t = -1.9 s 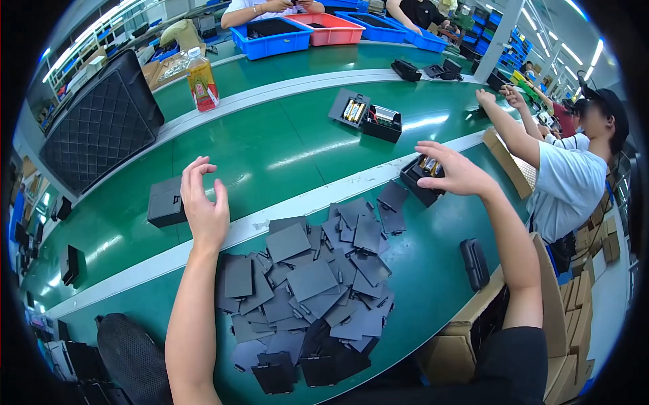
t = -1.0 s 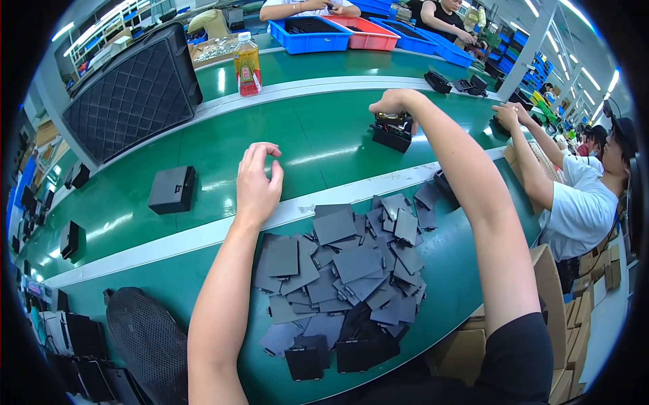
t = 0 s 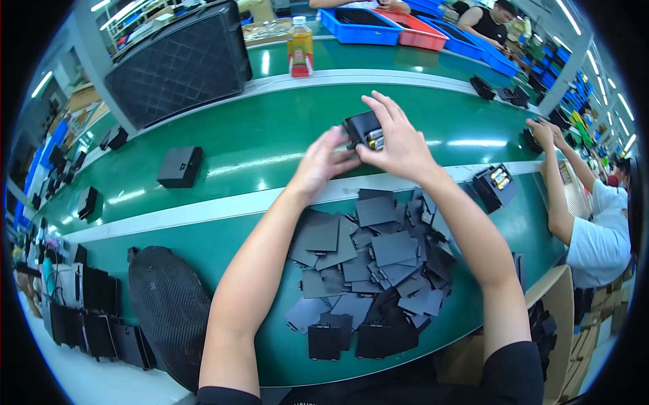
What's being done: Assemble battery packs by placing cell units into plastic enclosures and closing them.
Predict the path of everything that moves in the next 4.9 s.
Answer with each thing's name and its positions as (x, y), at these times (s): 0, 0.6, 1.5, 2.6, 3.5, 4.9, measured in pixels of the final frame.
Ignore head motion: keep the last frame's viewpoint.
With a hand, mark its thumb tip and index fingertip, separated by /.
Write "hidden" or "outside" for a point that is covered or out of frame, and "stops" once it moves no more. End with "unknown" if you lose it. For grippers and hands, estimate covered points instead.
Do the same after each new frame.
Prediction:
black battery enclosure: (365, 132) (362, 130) (353, 147) (363, 139) (338, 142) (221, 161)
black battery enclosure: (494, 187) (494, 187) (494, 187) (494, 187) (496, 183) (377, 147)
dark plastic battery cover: (376, 210) (376, 210) (367, 141) (358, 146) (336, 138) (218, 161)
left hand: (336, 131)/(343, 126) (339, 141)/(340, 130) (320, 137)/(323, 142) (333, 143)/(325, 130) (317, 142)/(306, 125) (349, 144)/(348, 128)
right hand: (355, 151)/(367, 109) (351, 137)/(362, 138) (367, 150)/(366, 144) (350, 149)/(369, 106) (479, 194)/(496, 160) (380, 141)/(380, 130)

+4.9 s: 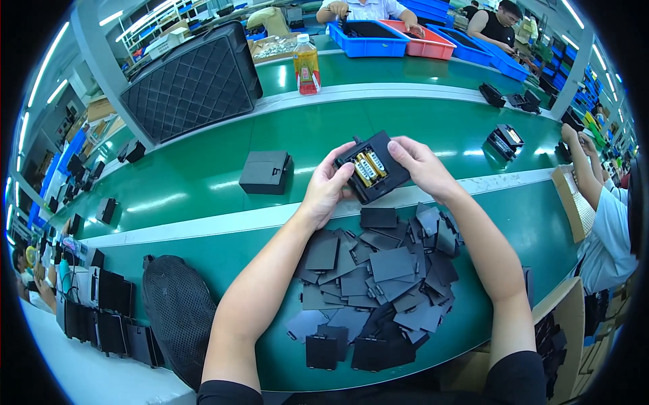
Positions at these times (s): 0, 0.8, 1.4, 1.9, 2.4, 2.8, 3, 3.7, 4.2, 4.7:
black battery enclosure: (373, 167) (331, 150) (332, 158) (335, 157) (344, 159) (349, 160) (327, 150) (273, 160) stops
black battery enclosure: (504, 142) (504, 142) (504, 142) (504, 142) (504, 142) (504, 142) (504, 142) (399, 146) (369, 148) (355, 143)
dark plastic battery cover: (378, 218) (378, 218) (347, 151) (341, 155) (344, 164) (348, 162) (326, 149) (272, 159) stops
left hand: (353, 162)/(354, 146) (312, 140)/(315, 143) (301, 148)/(306, 151) (309, 149)/(311, 153) (327, 150)/(319, 141) (332, 159)/(323, 144) (322, 153)/(307, 142) (324, 158)/(322, 141) (329, 164)/(334, 152) (332, 157)/(331, 144)
right hand: (383, 159)/(385, 147) (383, 207)/(391, 184) (352, 166)/(347, 150) (347, 165)/(339, 152) (350, 147)/(357, 131) (363, 132)/(366, 125) (399, 125)/(419, 104) (396, 133)/(388, 115) (372, 156)/(366, 122) (362, 168)/(360, 127)

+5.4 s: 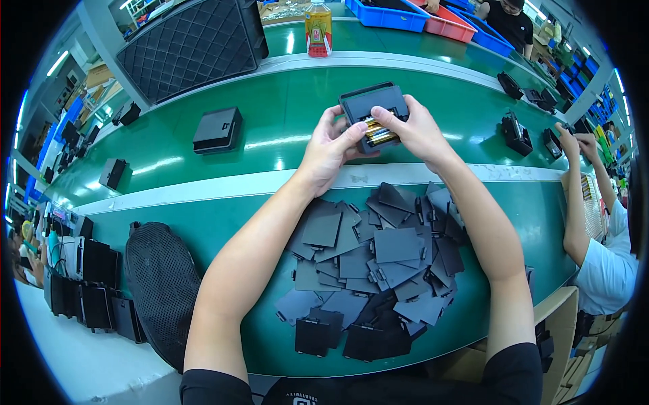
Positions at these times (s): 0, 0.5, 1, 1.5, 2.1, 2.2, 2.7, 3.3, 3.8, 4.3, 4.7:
black battery enclosure: (374, 116) (344, 121) (360, 128) (366, 125) (378, 119) (379, 117) (371, 118) (262, 125) stops
black battery enclosure: (516, 134) (516, 134) (516, 134) (516, 134) (516, 134) (516, 134) (516, 134) (419, 112) (382, 117) stops
dark plastic battery cover: (396, 197) (387, 200) (369, 131) (369, 122) (373, 125) (374, 124) (368, 127) (259, 125) stops
left hand: (359, 118)/(353, 109) (320, 106)/(316, 114) (331, 118)/(333, 124) (334, 114)/(332, 122) (357, 126)/(339, 118) (358, 128)/(340, 117) (343, 119)/(331, 114) (358, 132)/(354, 110) (344, 121)/(353, 112) (361, 136)/(352, 105) (359, 134)/(350, 106)
right hand: (373, 118)/(390, 113) (395, 194)/(392, 178) (380, 138)/(375, 123) (375, 139)/(370, 121) (368, 145)/(372, 109) (369, 145)/(373, 108) (381, 125)/(396, 81) (413, 138)/(402, 85) (368, 143)/(389, 79) (361, 127)/(395, 100) (359, 128)/(396, 106)

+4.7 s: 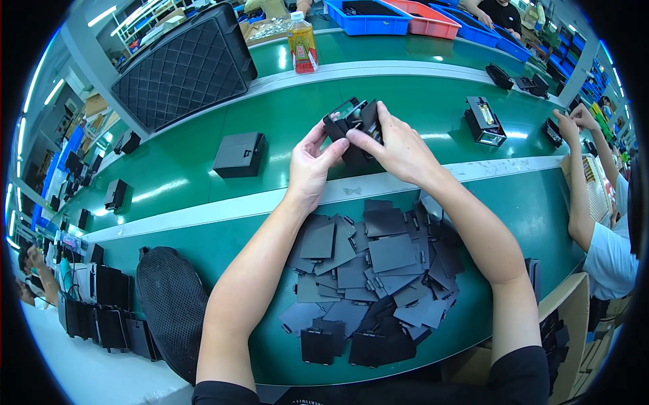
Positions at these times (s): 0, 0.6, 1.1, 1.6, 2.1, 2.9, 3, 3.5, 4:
black battery enclosure: (355, 131) (351, 141) (314, 133) (314, 156) (317, 158) (327, 159) (327, 162) (269, 151) (176, 192)
black battery enclosure: (485, 122) (485, 122) (485, 122) (485, 122) (485, 122) (485, 122) (485, 122) (346, 127) (317, 127)
dark plastic battery cover: (385, 223) (385, 223) (377, 217) (347, 144) (326, 156) (330, 163) (330, 166) (270, 149) (156, 200)
left hand: (346, 146)/(336, 119) (348, 148)/(347, 130) (297, 123)/(295, 128) (282, 145)/(288, 150) (290, 147)/(294, 147) (312, 160)/(300, 145) (311, 160)/(299, 144) (268, 149)/(250, 142) (335, 155)/(292, 117)
right hand: (345, 140)/(382, 113) (350, 134)/(365, 115) (384, 223)/(380, 197) (346, 149)/(337, 137) (340, 168)/(326, 158) (338, 154)/(336, 116) (338, 151)/(343, 107) (334, 138)/(332, 87) (307, 110)/(322, 92)

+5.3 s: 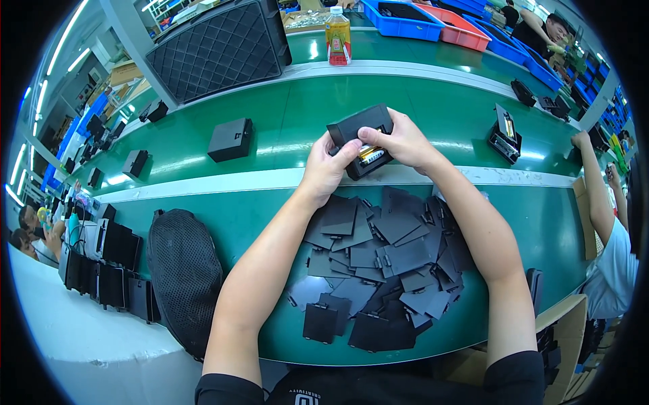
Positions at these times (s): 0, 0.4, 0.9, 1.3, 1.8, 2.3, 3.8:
black battery enclosure: (363, 141) (331, 128) (341, 133) (344, 139) (354, 137) (356, 141) (185, 147)
black battery enclosure: (505, 136) (505, 136) (505, 136) (505, 136) (505, 136) (505, 136) (371, 122)
dark plastic battery cover: (338, 217) (338, 217) (350, 161) (348, 133) (356, 143) (356, 148) (182, 146)
left hand: (357, 140)/(356, 133) (319, 121)/(319, 124) (314, 123)/(320, 129) (316, 125)/(321, 131) (330, 129)/(329, 126) (337, 125)/(335, 115) (339, 143)/(351, 124)
right hand: (357, 134)/(364, 127) (355, 182)/(361, 148) (363, 172)/(354, 162) (357, 147)/(352, 136) (360, 129)/(364, 108) (363, 122)/(363, 116) (345, 145)/(373, 108)

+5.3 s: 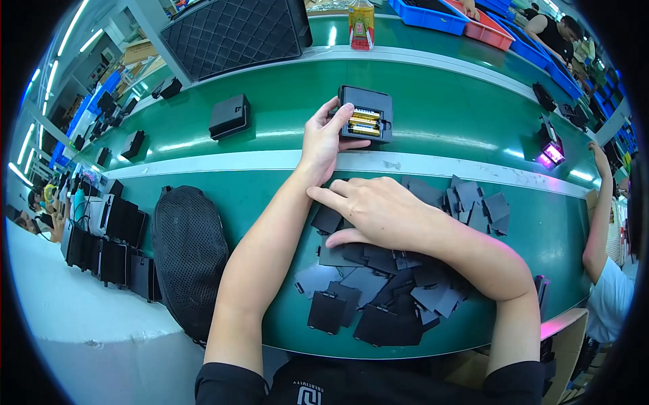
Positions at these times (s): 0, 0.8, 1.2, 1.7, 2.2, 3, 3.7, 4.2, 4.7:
black battery enclosure: (364, 114) (373, 122) (376, 118) (373, 117) (370, 123) (376, 123) (342, 112) stops
black battery enclosure: (549, 144) (549, 144) (549, 144) (549, 144) (549, 144) (549, 144) (452, 104) (396, 105) (388, 107)
dark plastic battery cover: (327, 219) (385, 119) (377, 117) (373, 126) (368, 132) (373, 132) (342, 110) stops
left hand: (350, 105)/(342, 101) (341, 109)/(345, 114) (347, 110)/(348, 110) (352, 116)/(345, 112) (354, 109)/(353, 106) (366, 117)/(364, 106) (349, 120)/(330, 91) (371, 126)/(372, 111) (378, 126)/(380, 120)
right hand: (332, 234)/(328, 194) (392, 132)/(388, 114) (385, 133)/(379, 116) (379, 137)/(372, 119) (377, 125)/(386, 90) (390, 107)/(390, 99) (431, 103)/(443, 79) (383, 110)/(401, 90) (364, 147)/(400, 87)

